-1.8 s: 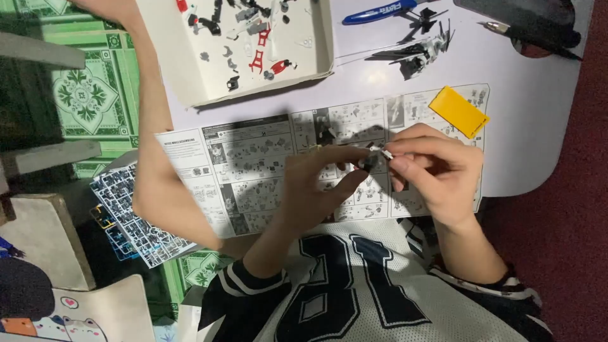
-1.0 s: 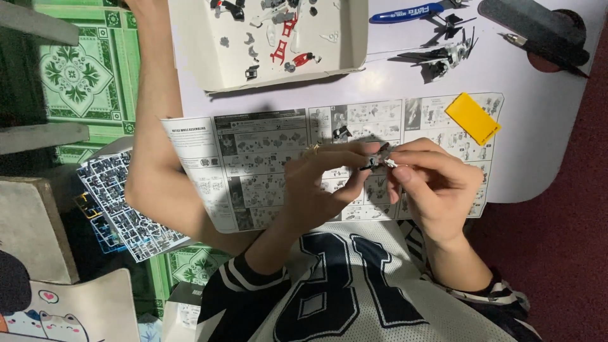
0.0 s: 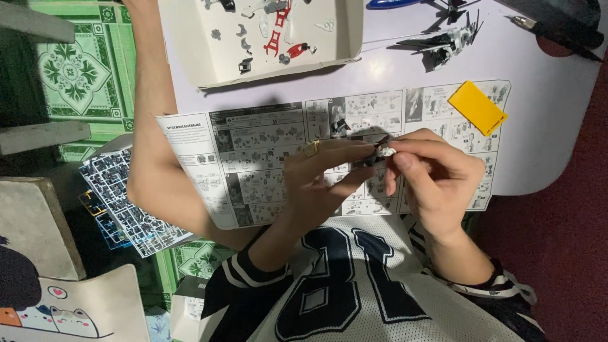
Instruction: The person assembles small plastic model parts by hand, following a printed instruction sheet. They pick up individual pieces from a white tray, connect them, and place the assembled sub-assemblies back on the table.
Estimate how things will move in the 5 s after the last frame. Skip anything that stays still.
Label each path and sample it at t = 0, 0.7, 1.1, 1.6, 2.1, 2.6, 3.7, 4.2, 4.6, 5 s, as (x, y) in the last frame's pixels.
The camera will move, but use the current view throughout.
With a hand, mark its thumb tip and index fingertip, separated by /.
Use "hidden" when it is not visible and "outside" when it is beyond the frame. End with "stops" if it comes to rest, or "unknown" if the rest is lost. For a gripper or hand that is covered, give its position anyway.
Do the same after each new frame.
gray and black model sub-assembly: (374, 158) (379, 164) (379, 169) (382, 175) (390, 187) (388, 198) (375, 195) (378, 201) (377, 195) (371, 179)
small white armor piece: (386, 151) (388, 156) (386, 160) (385, 173) (395, 187) (390, 197) (385, 196) (386, 200) (384, 194) (377, 178)
left hand: (374, 176)/(361, 146) (376, 167)/(378, 151) (368, 170)/(377, 160) (365, 180)/(376, 175) (379, 201)/(385, 189) (370, 208)/(386, 200) (368, 200)/(372, 176) (370, 205)/(376, 193) (370, 200)/(375, 185) (344, 159)/(365, 162)
right hand: (396, 155)/(393, 147) (392, 160)/(391, 154) (385, 162)/(390, 158) (384, 175)/(386, 173) (394, 188)/(395, 183) (390, 202)/(391, 192) (379, 196)/(384, 190) (385, 198)/(389, 194) (386, 194)/(387, 188) (380, 173)/(372, 168)

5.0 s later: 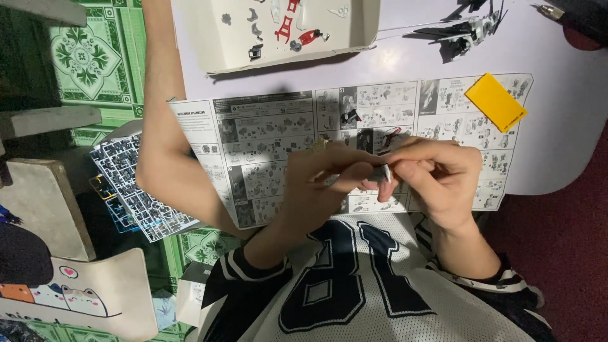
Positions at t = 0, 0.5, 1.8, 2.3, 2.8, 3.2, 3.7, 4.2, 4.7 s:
gray and black model sub-assembly: (381, 174) (382, 176) (364, 171) (311, 158) (318, 154) (335, 164) (365, 178) (416, 149) (432, 130)
left hand: (355, 152)/(376, 156) (370, 163)/(376, 150) (364, 190)/(359, 160) (311, 166)/(308, 149) (313, 163)/(315, 143) (335, 171)/(341, 153) (358, 186)/(362, 166) (345, 173)/(344, 159) (313, 156)/(307, 129)
right hand: (391, 167)/(383, 163) (387, 183)/(391, 163) (412, 202)/(405, 201) unknown

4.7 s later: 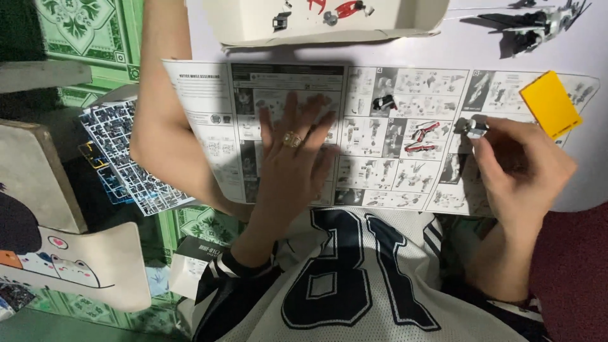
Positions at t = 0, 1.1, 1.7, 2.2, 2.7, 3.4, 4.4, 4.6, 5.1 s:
gray and black model sub-assembly: (474, 128) (464, 111) (450, 112) stops
black and white angular model part: (384, 103) (384, 103) (387, 124) (393, 132) (392, 132) (317, 122) (328, 124) (336, 126) (339, 124)
red, black and white limb part: (425, 131) (425, 131) (416, 130) (412, 147) (402, 146) (392, 162) (388, 156) (390, 157) (392, 158)
left hand: (337, 146)/(334, 114) (363, 120)/(384, 89) (391, 130)/(390, 109) (385, 143)/(394, 117) (379, 140)/(382, 112) (314, 137)/(311, 118) (318, 138)/(319, 120) (326, 139)/(327, 125) (329, 139)/(329, 122)
right hand: (479, 133)/(489, 130) (441, 142)/(445, 117) (415, 139)/(429, 125) (415, 159)/(419, 137) (413, 157)/(411, 137) (399, 175)/(392, 158) (397, 168)/(395, 155) stops

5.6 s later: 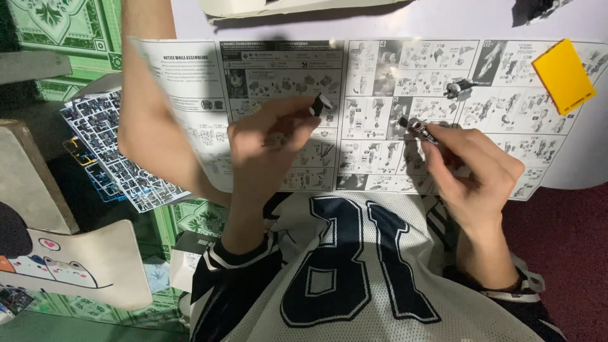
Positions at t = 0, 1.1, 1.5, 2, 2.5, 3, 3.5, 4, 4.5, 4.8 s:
black and white angular model part: (321, 105) (339, 114) (352, 101) (346, 115) stops
red, black and white limb part: (418, 130) (398, 143) (391, 136) (355, 156) (301, 111) stops
left hand: (312, 121)/(310, 107) (333, 127)/(330, 114) (353, 119)/(353, 105) (375, 168)/(378, 135) (312, 110)/(316, 105) (309, 105)/(308, 102) (311, 106)/(306, 94) (314, 103)/(308, 93) (315, 107)/(313, 97) (315, 107)/(314, 98)
right hand: (426, 145)/(429, 132) (403, 151)/(398, 142) (405, 149)/(401, 137) (376, 172)/(375, 157) outside outside outside (407, 98)/(398, 80) (483, 30)/(487, 16) outside

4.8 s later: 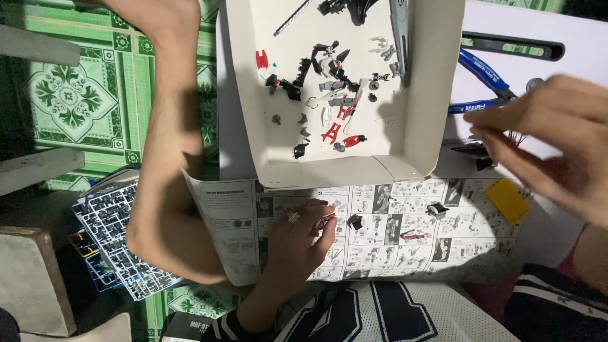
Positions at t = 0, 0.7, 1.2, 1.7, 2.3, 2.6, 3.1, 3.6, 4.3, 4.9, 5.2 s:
red, black and white limb part: (323, 222) (324, 222) (323, 223) (323, 224) (325, 222) (325, 221) (324, 221) (325, 220) (371, 271) (413, 297) (408, 309)
small white square connector: hidden hidden hidden hidden hidden hidden hidden (409, 221) (405, 256) (422, 278) (422, 287)
left hand: (332, 220)/(332, 215) (333, 222)/(330, 214) (332, 222)/(330, 212) (332, 221)/(330, 215) (332, 221)/(330, 214) (331, 222)/(330, 216) (330, 221)/(328, 217) (332, 222)/(330, 205) (372, 270)/(375, 262) (409, 299)/(416, 295) (408, 311)/(412, 304)
right hand: (484, 141)/(474, 125) (369, 115)/(331, 93) (351, 99)/(294, 54) (370, 63)/(379, 59) (384, 136)/(368, 134) (392, 132)/(377, 131) (305, 138)/(314, 152) (419, 236)/(418, 226) (405, 262)/(408, 251) (418, 283)/(423, 275) (424, 295)/(422, 280)

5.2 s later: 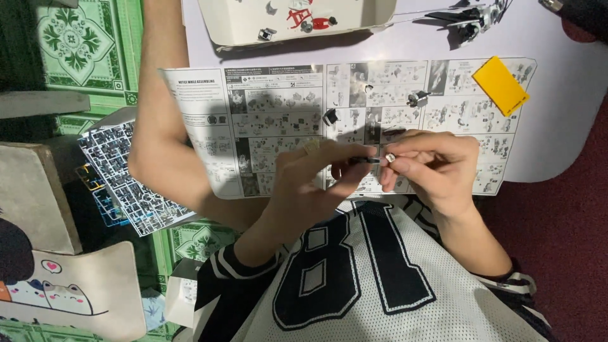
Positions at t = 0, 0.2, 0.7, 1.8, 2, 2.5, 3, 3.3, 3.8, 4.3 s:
red, black and white limb part: (365, 160) (359, 155) (380, 154) (374, 155) (371, 157) (363, 144) (360, 145) (360, 149) (365, 149) (320, 151)
small white square connector: (389, 158) (395, 160) (407, 153) (388, 157) (385, 156) (375, 146) (369, 146) (367, 149) (372, 147) hidden
left hand: (365, 165)/(367, 152) (362, 161)/(371, 152) (382, 160)/(385, 146) (375, 163)/(377, 145) (376, 163)/(376, 147) (362, 155)/(367, 129) (358, 150)/(364, 133) (358, 156)/(363, 137) (354, 152)/(367, 137) (327, 156)/(329, 140)
right hand: (392, 166)/(389, 150) (397, 166)/(392, 154) (411, 163)/(401, 152) (385, 158)/(389, 153) (384, 156)/(384, 153) (375, 152)/(375, 142) (372, 150)/(369, 137) (368, 152)/(368, 143) (368, 150)/(370, 142) (383, 144)/(380, 140)

